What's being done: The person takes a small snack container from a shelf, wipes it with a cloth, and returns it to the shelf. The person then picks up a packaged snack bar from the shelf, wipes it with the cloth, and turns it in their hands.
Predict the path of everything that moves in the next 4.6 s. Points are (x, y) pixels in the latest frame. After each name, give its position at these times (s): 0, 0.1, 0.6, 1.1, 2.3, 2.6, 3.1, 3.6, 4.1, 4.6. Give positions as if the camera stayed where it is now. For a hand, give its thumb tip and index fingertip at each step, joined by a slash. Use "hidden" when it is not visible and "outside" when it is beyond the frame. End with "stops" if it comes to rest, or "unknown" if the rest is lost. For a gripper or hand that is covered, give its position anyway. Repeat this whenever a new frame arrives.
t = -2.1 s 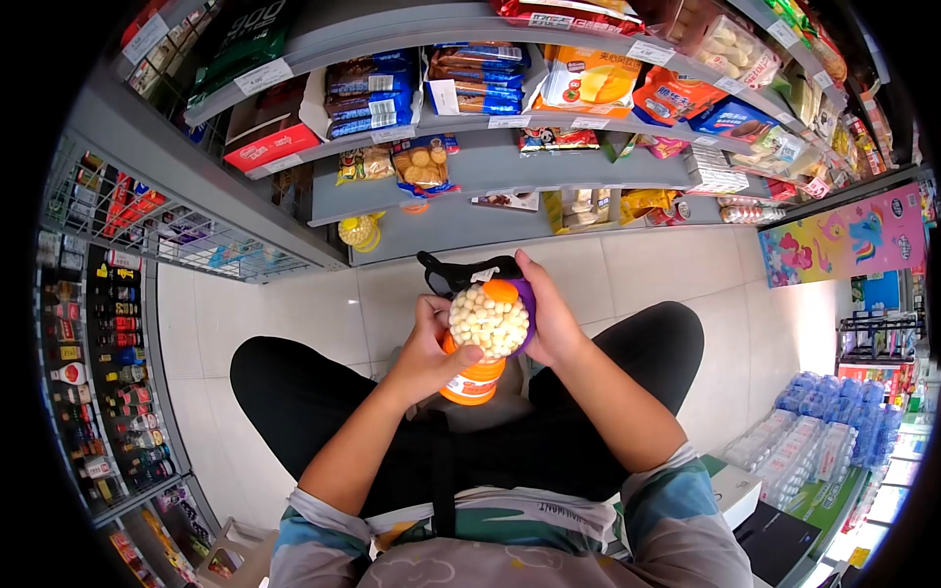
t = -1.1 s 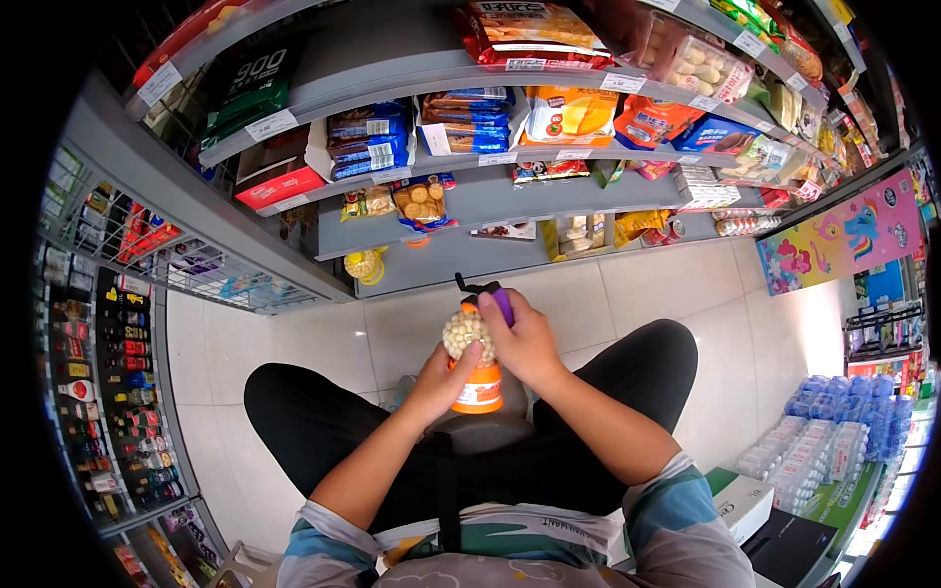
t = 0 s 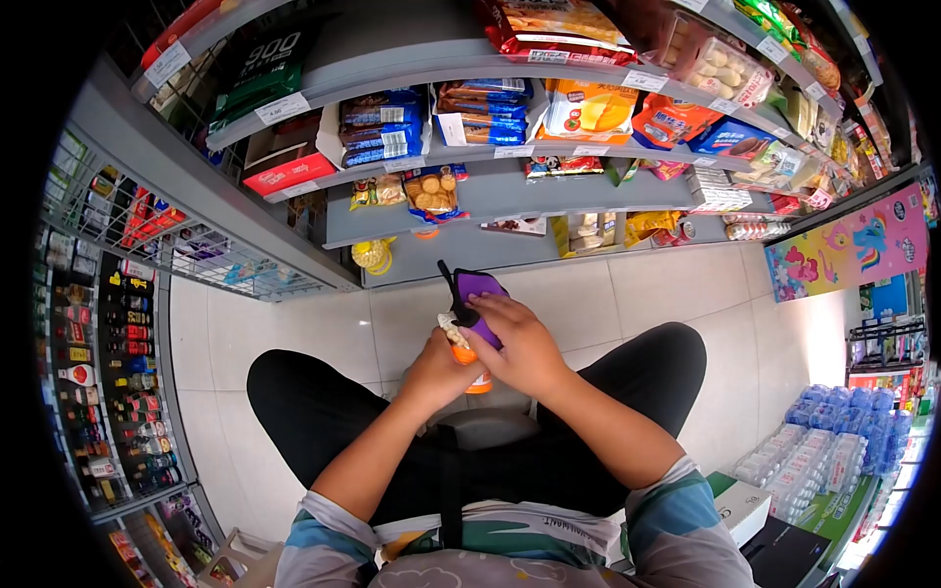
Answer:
orange gumball-style snack container: (463, 350) (466, 358) (487, 345) (488, 346) (448, 323) (459, 353) (509, 369) (428, 300) (444, 324) (433, 351)
purple and black cloth: (479, 298) (476, 301) (519, 319) (443, 314) (484, 321) (479, 312) (555, 346) (508, 373) (500, 402) (503, 417)
left hand: (483, 360)/(460, 333) (488, 369)/(463, 340) (494, 373)/(470, 331) (494, 363)/(497, 332) (466, 346)/(427, 327) (482, 370)/(454, 347) (499, 392)/(497, 339) (429, 298)/(442, 298) (423, 319)/(447, 313) (400, 355)/(424, 347)
right hand: (469, 336)/(476, 306) (466, 340)/(473, 309) (500, 283)/(506, 301) (505, 286)/(476, 291) (477, 317)/(482, 317) (464, 346)/(469, 327) (510, 317)/(514, 322) (492, 324)/(487, 331) (445, 370)/(477, 334) (448, 386)/(449, 356)

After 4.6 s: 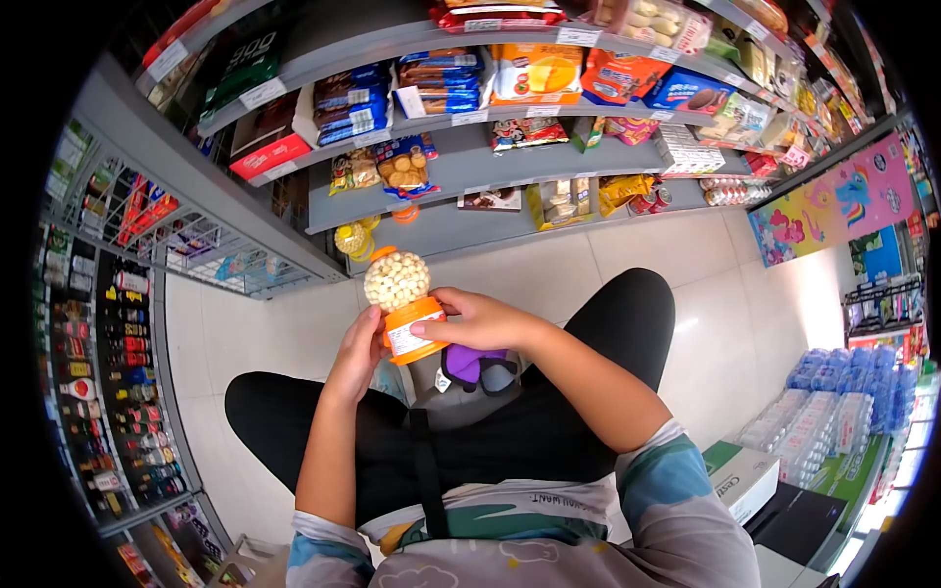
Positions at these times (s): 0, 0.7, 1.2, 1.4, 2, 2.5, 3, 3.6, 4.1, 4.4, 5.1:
orange gumball-style snack container: (404, 303) (417, 298) (430, 281) (433, 277) (430, 281) (432, 268) (444, 255) (464, 268) (462, 278) (446, 280) (422, 255)
purple and black cloth: (476, 365) (480, 363) (482, 353) (484, 350) (475, 342) (479, 299) (532, 250) (510, 296) (494, 316) (491, 320) (445, 286)
left hand: (372, 307)/(398, 303) (373, 293)/(395, 287) (415, 316)/(416, 285) (419, 315)/(418, 282) (423, 308)/(422, 278) (419, 279)/(417, 260) (426, 258)/(429, 245) (474, 291)/(447, 231) (462, 304)/(452, 249) (454, 316)/(451, 262) (426, 326)/(424, 311)
right hand: (417, 332)/(421, 310) (430, 319)/(421, 305) (440, 309)/(437, 281) (443, 306)/(438, 278) (439, 320)/(440, 272) (452, 305)/(465, 239) (478, 294)/(469, 253) (480, 292)/(497, 229) (459, 298)/(471, 256) (454, 287)/(471, 275) (420, 246)/(433, 261)

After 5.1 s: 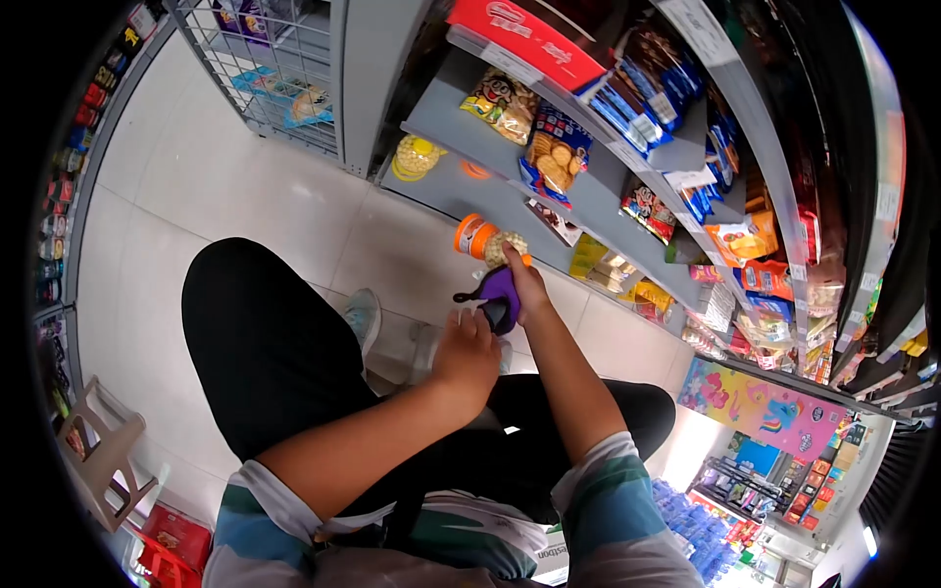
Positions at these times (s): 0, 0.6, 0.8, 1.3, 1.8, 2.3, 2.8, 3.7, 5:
orange gumball-style snack container: (490, 243) (471, 192) stops
purple and black cloth: (498, 297) (469, 245) (467, 241) (460, 227) (457, 227) (514, 298) (531, 365) (501, 396) (488, 350)
left hand: (488, 354)/(491, 334) (485, 364)/(486, 336) (491, 361)/(489, 345) (503, 357)/(497, 346) (505, 357)/(499, 342) (493, 352)/(492, 333) (506, 370)/(520, 315) (491, 386)/(488, 363) (480, 335)/(502, 310)
right hand: (508, 244)/(498, 260) (460, 198)/(498, 188) (456, 196)/(492, 188) (454, 187)/(492, 185) (455, 182)/(483, 190) (498, 248)/(510, 261) (550, 314)/(528, 317) (516, 347)/(507, 330) (501, 349)/(495, 346)

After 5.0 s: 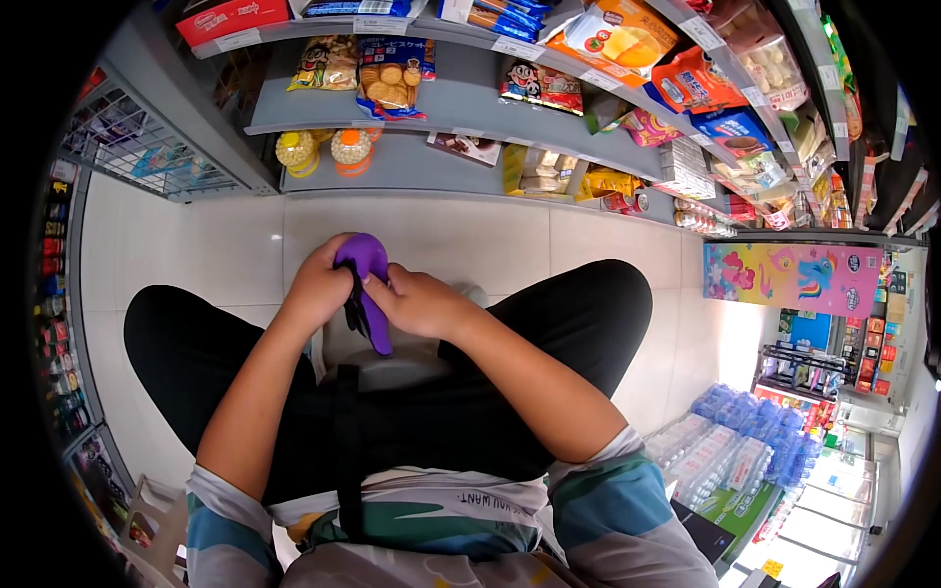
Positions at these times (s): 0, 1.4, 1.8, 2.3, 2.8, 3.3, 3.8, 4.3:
purple and black cloth: (366, 287) (398, 278) (402, 280) (401, 301) (382, 297) (373, 288) (381, 370) (386, 372)
clear-wrapped snack bar with blue label: hidden (546, 178) (551, 180) (541, 216) (421, 287) (426, 258) (441, 292) (442, 275)
left hand: (347, 274)/(368, 241) (413, 295)/(383, 271) (411, 296)/(398, 274) (392, 315)/(405, 303) (415, 316)/(399, 270) (411, 307)/(390, 272) (417, 301)/(436, 309) (433, 305)/(448, 305)
right hand: (365, 279)/(385, 282) (535, 183)/(561, 187) (551, 185)/(574, 188) (551, 219)/(575, 207) (455, 313)/(448, 268) (457, 272)/(453, 225) (433, 258)/(424, 270) (443, 233)/(435, 262)

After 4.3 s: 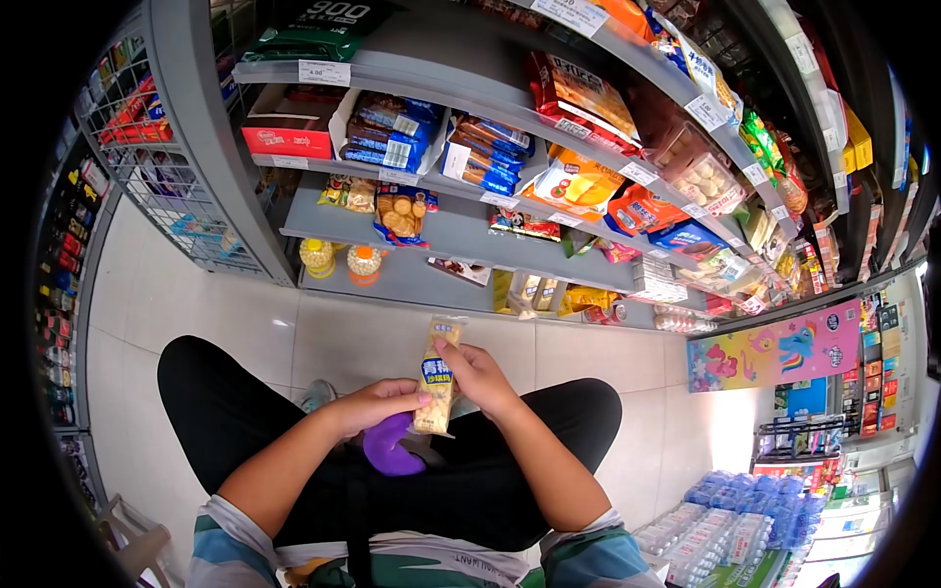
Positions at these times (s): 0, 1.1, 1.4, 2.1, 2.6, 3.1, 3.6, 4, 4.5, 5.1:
purple and black cloth: (390, 444) (394, 420) (392, 418) (392, 405) (392, 400) (386, 388) (411, 377) (452, 338) (425, 357) (431, 354)
clear-wrapped snack bar with blue label: (437, 376) (411, 338) (405, 340) (390, 331) (389, 330) (371, 328) (341, 327) (343, 348) (368, 379) (377, 378)
left hand: (429, 397)/(440, 399) (402, 357)/(418, 364) (398, 350)/(416, 359) (392, 338)/(403, 343) (391, 336)/(403, 341) (365, 310)/(386, 324) (334, 311)/(362, 314) (344, 333)/(352, 323) (370, 348)/(383, 347) (376, 344)/(394, 364)
right hand: (439, 344)/(432, 367) (414, 356)/(407, 375) (408, 358)/(409, 382) (404, 360)/(405, 381) (405, 362)/(404, 379) (411, 366)/(398, 358) (412, 380)/(412, 370) (460, 338)/(464, 324) (427, 353)/(427, 332) (437, 353)/(436, 331)

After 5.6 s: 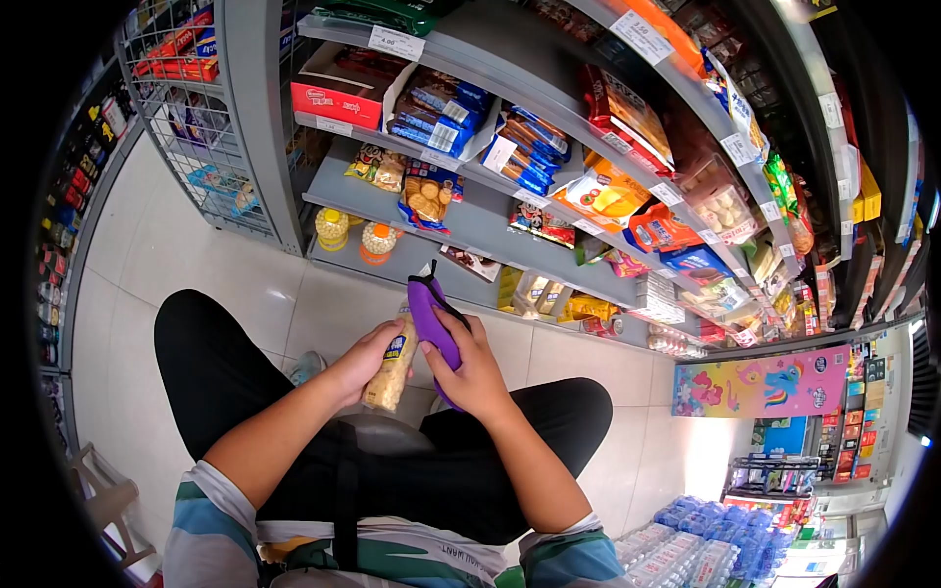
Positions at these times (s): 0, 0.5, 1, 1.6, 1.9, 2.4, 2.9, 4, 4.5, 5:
purple and black cloth: (437, 331) (434, 325) (433, 324) (432, 328) (432, 333) (434, 337) (425, 355) (369, 382) (422, 326) (410, 322)
clear-wrapped snack bar with blue label: (393, 357) (392, 355) (393, 354) (393, 354) (393, 354) (393, 355) (388, 360) (376, 331) (387, 385) (380, 366)
left hand: (398, 316)/(412, 338) (398, 315)/(413, 338) (397, 317)/(414, 337) (398, 317)/(413, 333) (399, 317)/(413, 333) (400, 320)/(412, 333) (395, 324)/(410, 334) (355, 320)/(385, 344) (386, 340)/(409, 364) (388, 322)/(406, 349)
right hand: (428, 348)/(439, 309) (429, 345)/(437, 313) (427, 345)/(434, 313) (425, 344)/(436, 313) (425, 344)/(435, 314) (426, 344)/(434, 319) (418, 356)/(420, 334) (379, 431)/(373, 406) (425, 348)/(431, 321) (416, 353)/(414, 314)

